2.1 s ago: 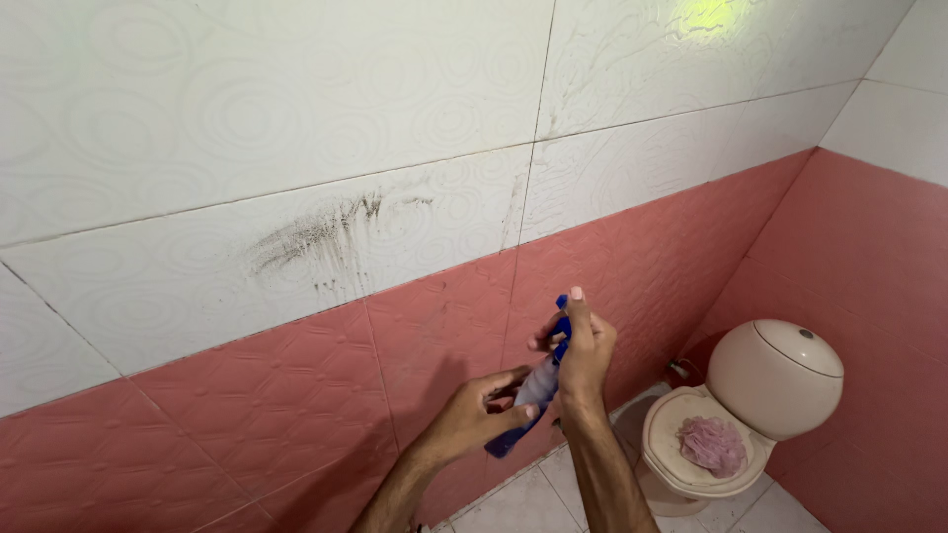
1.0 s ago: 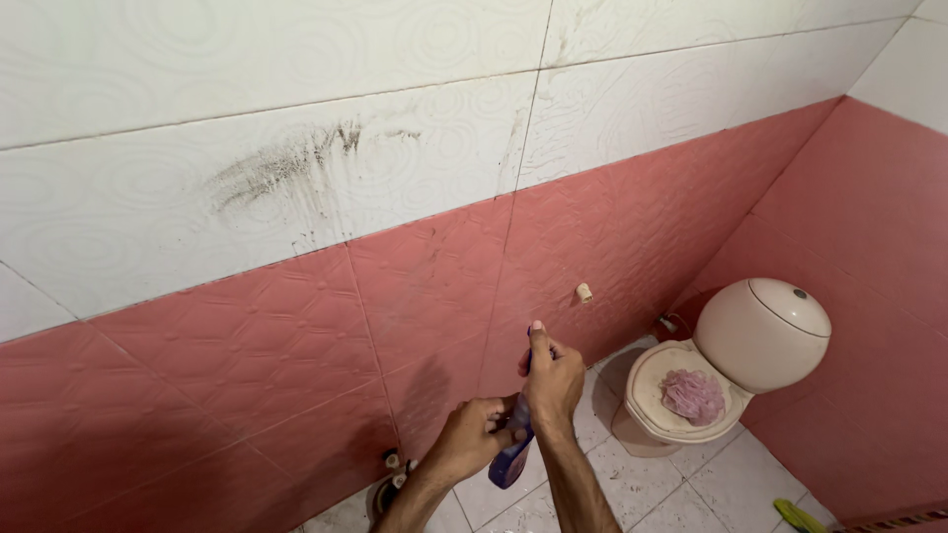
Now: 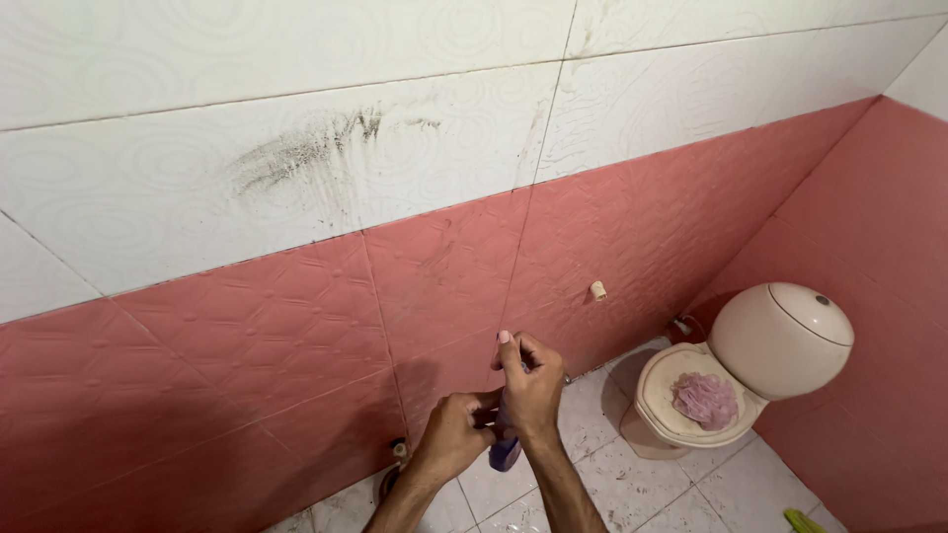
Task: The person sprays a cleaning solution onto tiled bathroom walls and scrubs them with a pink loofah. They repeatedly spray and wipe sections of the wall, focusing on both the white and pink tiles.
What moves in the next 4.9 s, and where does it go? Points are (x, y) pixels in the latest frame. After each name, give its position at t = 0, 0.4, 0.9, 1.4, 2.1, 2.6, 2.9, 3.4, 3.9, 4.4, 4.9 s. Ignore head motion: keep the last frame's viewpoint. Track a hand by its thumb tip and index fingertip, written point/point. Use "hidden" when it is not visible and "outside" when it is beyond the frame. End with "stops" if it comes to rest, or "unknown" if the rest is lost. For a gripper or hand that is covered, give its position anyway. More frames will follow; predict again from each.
blue spray bottle: (507, 419) (493, 420) (441, 432) (372, 522) outside outside outside outside outside outside outside
left hand: (505, 430)/(513, 407) (491, 435)/(498, 409) (444, 448)/(459, 398) outside/(397, 468) outside outside outside outside outside outside/(419, 532) outside/(482, 503)
right hand: (506, 334)/(502, 365) (483, 342)/(485, 371) (433, 349)/(435, 383) (360, 419)/(370, 454) (222, 525)/outside outside outside (264, 507)/outside (314, 492)/(319, 523) (398, 467)/(398, 495) (478, 437)/(472, 472)

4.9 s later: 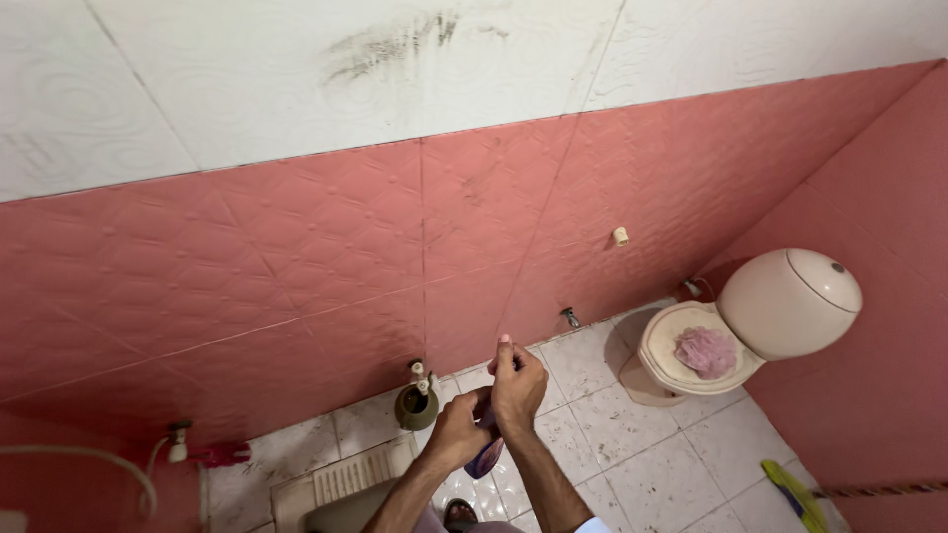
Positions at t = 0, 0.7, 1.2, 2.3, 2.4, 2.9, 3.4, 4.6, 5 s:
blue spray bottle: (487, 419) (534, 408) (527, 410) (542, 392) (537, 393) (541, 393) (521, 398) (409, 458) (401, 470)
left hand: (504, 427)/(503, 398) (544, 414)/(545, 386) (535, 411)/(536, 391) (547, 406)/(539, 381) (547, 408)/(537, 383) (546, 406)/(542, 379) (524, 412)/(526, 384) (418, 471)/(414, 435) (413, 482)/(407, 449)
right hand: (505, 338)/(497, 369) (562, 330)/(547, 360) (551, 333)/(535, 370) (554, 331)/(541, 350) (554, 337)/(541, 359) (563, 344)/(546, 366) (541, 349)/(527, 370) (417, 403)/(414, 428) (406, 412)/(405, 438)

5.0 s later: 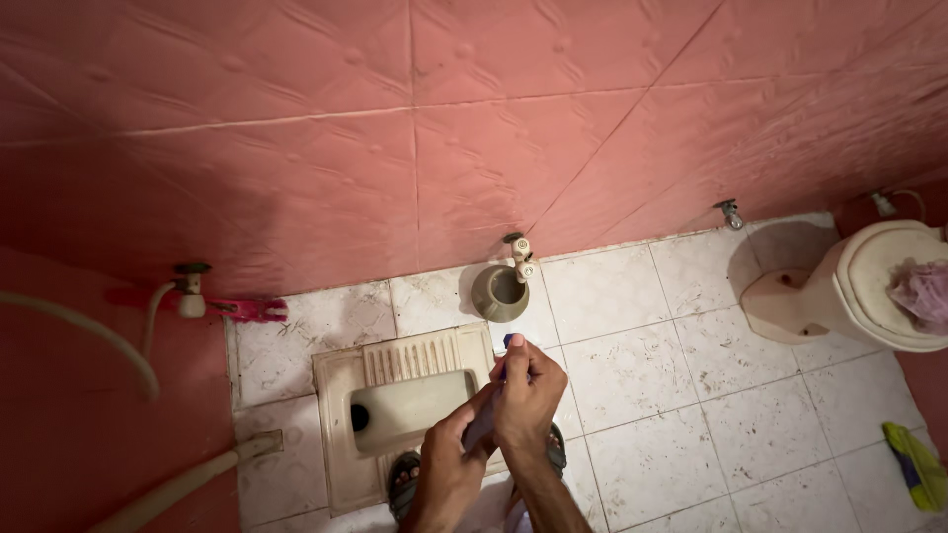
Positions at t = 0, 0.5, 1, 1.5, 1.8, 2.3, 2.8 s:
blue spray bottle: (483, 420) (504, 415) (586, 396) (630, 372) (639, 371) (628, 367) (547, 407)
left hand: (493, 438)/(493, 383) (513, 434)/(511, 382) (581, 417)/(588, 373) (642, 388)/(635, 355) (655, 382)/(646, 354) (637, 381)/(631, 349) (546, 411)/(543, 372)
right hand: (518, 336)/(500, 372) (532, 330)/(518, 375) (629, 325)/(602, 359) (674, 305)/(644, 341) (683, 305)/(656, 336) (666, 300)/(644, 332) (550, 321)/(541, 355)

